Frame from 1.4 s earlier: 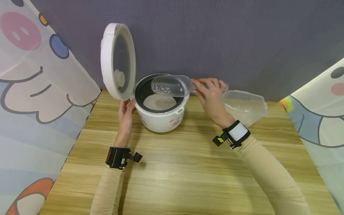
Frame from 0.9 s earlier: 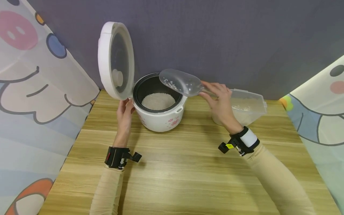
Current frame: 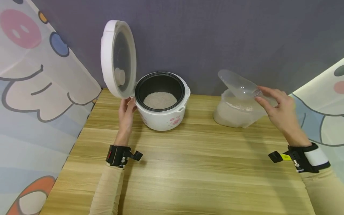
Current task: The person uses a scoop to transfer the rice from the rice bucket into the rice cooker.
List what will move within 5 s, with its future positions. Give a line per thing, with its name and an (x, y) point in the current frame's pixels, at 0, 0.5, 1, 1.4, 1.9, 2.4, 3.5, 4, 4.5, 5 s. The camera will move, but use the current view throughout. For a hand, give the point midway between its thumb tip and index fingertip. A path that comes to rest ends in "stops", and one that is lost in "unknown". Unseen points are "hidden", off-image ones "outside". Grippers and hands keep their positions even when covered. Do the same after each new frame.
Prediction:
clear plastic scoop: (248, 90) (261, 100) (261, 100) (260, 98) (255, 103) (248, 105) (248, 104) (252, 103) (256, 102) (258, 102)
right hand: (260, 92) (277, 98) (279, 97) (274, 95) (264, 101) (259, 104) (259, 102) (263, 100) (268, 100) (271, 101)

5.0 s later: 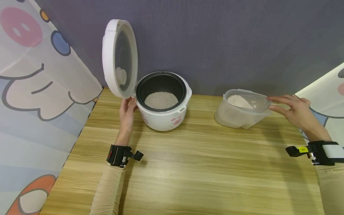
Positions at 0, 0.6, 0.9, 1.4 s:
clear plastic scoop: (261, 103) (261, 99) (253, 94) (230, 85)
right hand: (273, 102) (276, 96) (268, 91) (242, 82)

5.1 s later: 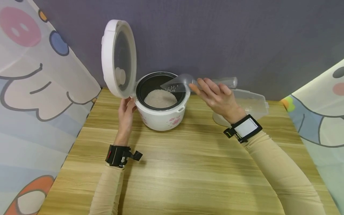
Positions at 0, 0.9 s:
clear plastic scoop: (189, 83) (196, 85)
right hand: (197, 83) (206, 83)

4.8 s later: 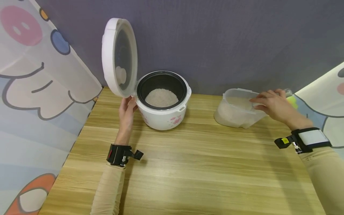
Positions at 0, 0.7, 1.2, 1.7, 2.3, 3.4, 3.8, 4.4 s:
clear plastic scoop: (247, 105) (247, 104) (252, 103) (256, 102) (257, 102) (260, 102) (262, 100) (254, 94)
right hand: (257, 106) (257, 104) (262, 101) (266, 101) (268, 101) (275, 100) (276, 99) (269, 91)

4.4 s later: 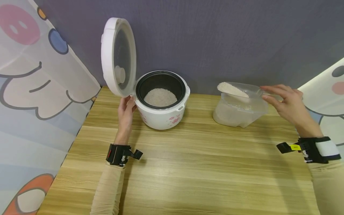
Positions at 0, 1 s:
clear plastic scoop: (252, 93) (211, 85)
right hand: (266, 91) (223, 81)

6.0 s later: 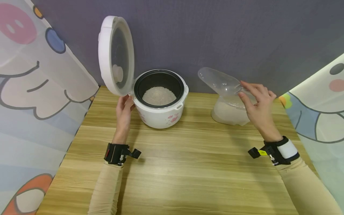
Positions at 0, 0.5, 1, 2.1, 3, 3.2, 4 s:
clear plastic scoop: (231, 87) (254, 93) (259, 98) (254, 99) (246, 102) (244, 102) (242, 103)
right hand: (243, 87) (267, 94) (274, 98) (267, 95) (257, 99) (253, 101) (251, 102)

